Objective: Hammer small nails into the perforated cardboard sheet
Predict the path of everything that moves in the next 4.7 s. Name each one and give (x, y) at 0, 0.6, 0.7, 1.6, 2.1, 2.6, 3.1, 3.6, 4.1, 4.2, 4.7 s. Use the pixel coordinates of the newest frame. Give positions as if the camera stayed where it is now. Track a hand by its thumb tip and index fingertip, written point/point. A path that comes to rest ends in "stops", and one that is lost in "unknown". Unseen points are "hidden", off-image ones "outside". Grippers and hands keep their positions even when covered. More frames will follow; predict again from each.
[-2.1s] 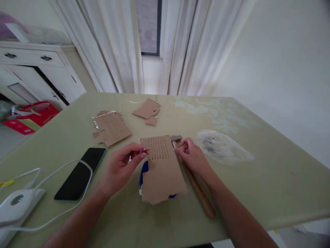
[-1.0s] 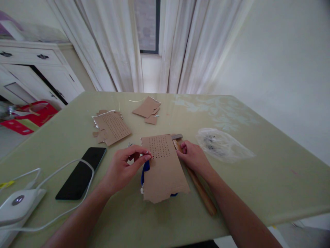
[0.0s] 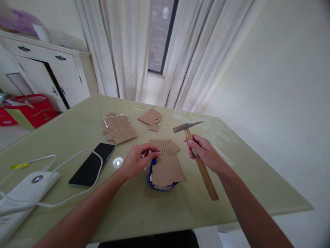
wooden-handled hammer: (199, 160) (198, 155) (198, 156) (196, 157) (192, 161) (196, 158) (195, 150) (190, 161) (191, 162) (193, 158) (194, 157)
left hand: (159, 152)/(159, 154) (159, 153)/(159, 154) (158, 152)/(159, 153) (158, 153)/(159, 154) (159, 155)/(159, 157) (162, 163)/(161, 153) (160, 161)/(163, 152) (159, 160)/(164, 155) (160, 160)/(163, 152) (160, 160)/(162, 153) (158, 153)/(158, 143)
right hand: (188, 140)/(185, 143) (179, 143)/(186, 151) (179, 143)/(186, 152) (175, 146)/(182, 154) (175, 152)/(181, 159) (177, 149)/(182, 157) (176, 142)/(179, 148) (174, 152)/(177, 156) (174, 153)/(177, 159) (174, 150)/(178, 156) (182, 137)/(179, 141)

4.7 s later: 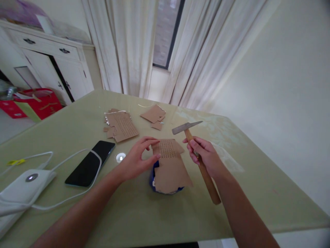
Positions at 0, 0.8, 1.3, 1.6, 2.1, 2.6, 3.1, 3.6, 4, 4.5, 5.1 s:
wooden-handled hammer: (201, 163) (193, 174) (196, 173) (197, 175) (195, 175) (193, 175) (191, 174) (191, 174) (200, 170) (209, 166) (210, 163)
small silver nail: hidden hidden hidden hidden hidden hidden (158, 154) (161, 156) (163, 156) stops
left hand: (160, 155)/(160, 143) (153, 195)/(163, 159) (159, 190)/(166, 154) (154, 191)/(165, 156) (132, 145)/(129, 145) (127, 144)/(126, 146) (159, 154)/(156, 154) (160, 156)/(160, 157) (162, 157)/(164, 158) stops
right hand: (188, 139)/(184, 143) (177, 157)/(181, 153) (179, 153)/(185, 153) (178, 154)/(183, 154) (182, 147)/(183, 155) (175, 155)/(181, 154) (175, 153)/(180, 154) (176, 152)/(180, 155) (192, 143)/(189, 150) (184, 153)/(194, 163) (183, 151)/(194, 161)

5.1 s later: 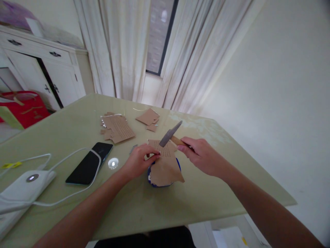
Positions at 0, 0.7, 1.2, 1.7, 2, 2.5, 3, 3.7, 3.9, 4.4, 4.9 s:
wooden-handled hammer: (197, 154) (187, 163) (190, 158) (188, 163) (188, 164) (187, 166) (186, 167) (185, 167) (186, 167) (200, 167) (199, 165)
small silver nail: hidden hidden hidden hidden hidden hidden (151, 146) (157, 154) (158, 153) stops
left hand: (158, 156)/(160, 156) (163, 162)/(162, 149) (162, 163)/(162, 147) (129, 143)/(127, 146) (131, 148)/(127, 149) (130, 150)/(126, 153) (151, 146)/(151, 147) (157, 153)/(158, 154) (158, 153)/(159, 154) stops
right hand: (175, 145)/(184, 153) (173, 155)/(179, 162) (172, 149)/(179, 157) (181, 141)/(177, 146) (180, 141)/(176, 147) (179, 142)/(175, 148) (178, 142)/(174, 148) (176, 144)/(174, 150) (178, 143)/(173, 148) (184, 142)/(184, 150) (177, 151)/(186, 161)

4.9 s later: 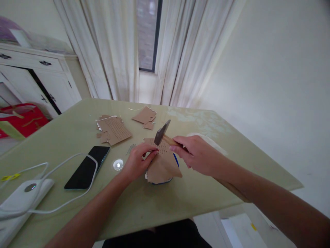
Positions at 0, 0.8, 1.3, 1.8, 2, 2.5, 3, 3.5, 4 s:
wooden-handled hammer: (194, 158) (192, 164) (193, 161) (187, 160) (188, 162) (183, 164) (179, 166) (179, 166) (186, 160)
left hand: (156, 150)/(157, 151) (160, 158)/(160, 150) (160, 159)/(159, 149) (131, 144)/(128, 144) (128, 150)/(126, 153) (127, 145)/(126, 145) (152, 150)/(152, 151) (154, 152)/(155, 153) (155, 152)/(157, 153)
right hand: (171, 146)/(180, 155) (171, 151)/(178, 159) (170, 149)/(177, 157) (177, 135)/(174, 137) (177, 135)/(174, 137) (173, 137)/(170, 142) (169, 139)/(169, 149) (168, 139)/(169, 150) (175, 136)/(172, 141)

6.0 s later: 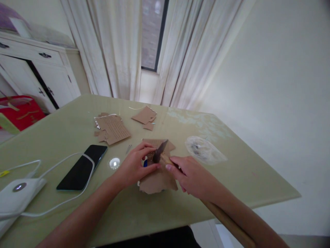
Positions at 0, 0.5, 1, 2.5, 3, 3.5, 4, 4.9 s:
wooden-handled hammer: (192, 185) (188, 166) (189, 170) (185, 172) (185, 172) (185, 172) (200, 171) (208, 182)
left hand: (159, 165)/(160, 154) (140, 154)/(136, 156) (134, 155)/(134, 158) (154, 156)/(157, 157) (155, 156)/(157, 157) (155, 155)/(157, 157) (157, 157)/(159, 159) (158, 158)/(161, 161)
right hand: (168, 164)/(176, 175) (178, 139)/(172, 141) (177, 143)/(172, 145) (174, 144)/(169, 147) (174, 144)/(168, 147) (173, 144)/(168, 148) (179, 147)/(182, 158) (175, 157)/(185, 172)

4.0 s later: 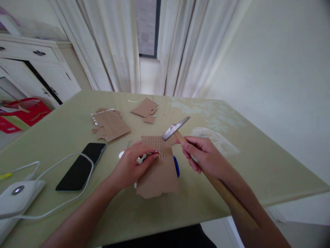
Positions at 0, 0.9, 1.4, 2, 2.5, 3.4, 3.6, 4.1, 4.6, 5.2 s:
wooden-handled hammer: (205, 171) (216, 191) (214, 190) (203, 192) (194, 164) (188, 172) (185, 174) (185, 176) (185, 174) (200, 175)
perforated cardboard sheet: (158, 166) (158, 167) (158, 166) (159, 167) (158, 165) (157, 168) (153, 170) (150, 173) (150, 173) (150, 170)
small silver nail: hidden hidden hidden hidden hidden (133, 137) (147, 149) (153, 156) stops
left hand: (156, 154)/(158, 156) (157, 155)/(161, 157) (158, 156)/(160, 158) (162, 164)/(161, 154) (138, 137)/(140, 138) (135, 138)/(132, 138) (147, 150)/(147, 150) (154, 156)/(155, 159) stops
right hand: (180, 142)/(184, 154) (173, 157)/(186, 175) (173, 154)/(186, 171) (171, 161)/(179, 174) (179, 135)/(175, 140) (171, 142)/(172, 149) (169, 144)/(168, 149) (167, 146)/(165, 150) (167, 146)/(165, 150) (183, 140)/(176, 143)

